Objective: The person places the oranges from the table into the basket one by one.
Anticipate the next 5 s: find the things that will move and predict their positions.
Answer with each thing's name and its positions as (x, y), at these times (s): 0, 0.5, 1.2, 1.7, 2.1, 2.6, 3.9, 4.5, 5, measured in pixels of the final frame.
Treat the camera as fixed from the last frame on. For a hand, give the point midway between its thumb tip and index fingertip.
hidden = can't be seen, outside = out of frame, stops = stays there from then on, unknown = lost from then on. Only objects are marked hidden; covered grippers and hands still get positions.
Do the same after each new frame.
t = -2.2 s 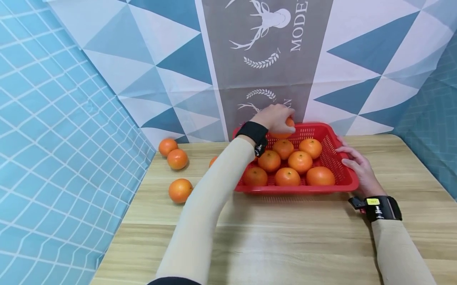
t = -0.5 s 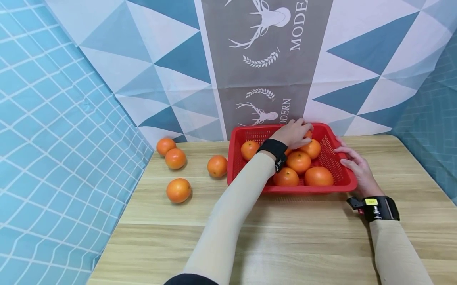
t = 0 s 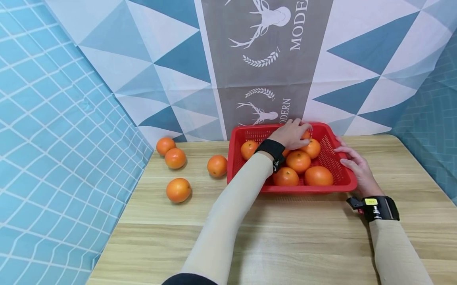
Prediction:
left hand: (308, 134) (308, 134) (302, 121) (269, 116) (241, 115) (212, 120) (159, 130) (158, 131) (162, 135)

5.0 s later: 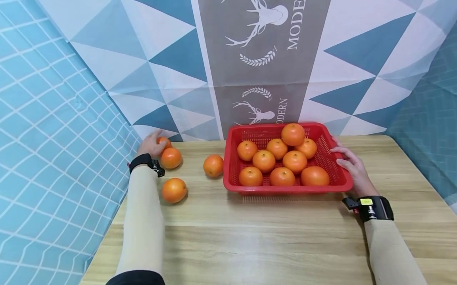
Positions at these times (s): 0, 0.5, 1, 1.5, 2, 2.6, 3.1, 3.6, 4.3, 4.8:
orange: (162, 146) (162, 146) (161, 143) (163, 128) (171, 123) (196, 121) (220, 119) (249, 123) (263, 127) (263, 136)
left hand: (158, 135) (159, 139) (158, 137) (158, 121) (166, 114) (192, 112) (218, 110) (249, 114) (267, 119) (267, 133)

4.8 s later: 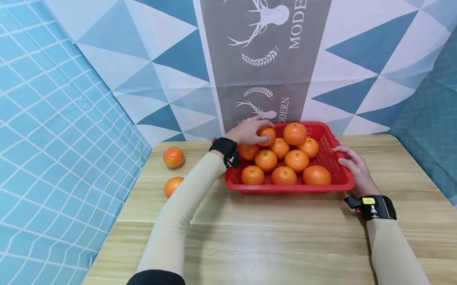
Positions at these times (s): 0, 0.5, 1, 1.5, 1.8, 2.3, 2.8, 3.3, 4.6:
left hand: (269, 133) (269, 136) (269, 136) (268, 132) (267, 126) (248, 121) (215, 123) (189, 128) (176, 148)

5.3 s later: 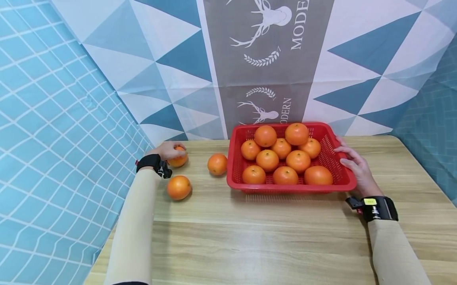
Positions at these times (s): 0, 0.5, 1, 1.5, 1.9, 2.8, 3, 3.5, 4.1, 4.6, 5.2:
orange: (177, 156) (180, 150) (187, 135) (193, 130) (209, 129) (255, 137) (267, 140) (285, 141) (286, 152) stops
left hand: (180, 152) (183, 145) (190, 131) (196, 126) (213, 126) (259, 138) (272, 141) (290, 143) (291, 156) (293, 160) (293, 153)

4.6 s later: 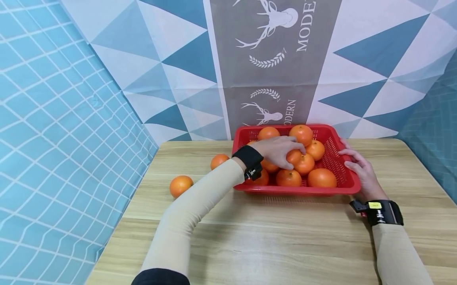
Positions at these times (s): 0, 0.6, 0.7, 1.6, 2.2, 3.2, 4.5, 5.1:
orange: (221, 165) (221, 165) (221, 165) (221, 165) (221, 165) (221, 165) (222, 162) (217, 144)
left hand: (297, 161) (297, 155) (297, 151) (264, 133) (235, 137) (222, 157) (224, 164) (219, 145)

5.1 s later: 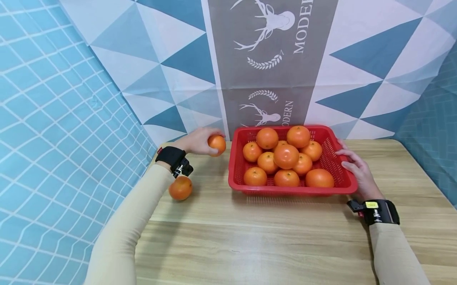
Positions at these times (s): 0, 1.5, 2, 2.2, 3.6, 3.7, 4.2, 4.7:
orange: (216, 145) (251, 142) (253, 151) (253, 154) (249, 158) stops
left hand: (218, 146) (254, 142) (256, 152) (256, 155) (248, 150) (245, 150) (223, 155) (195, 171)

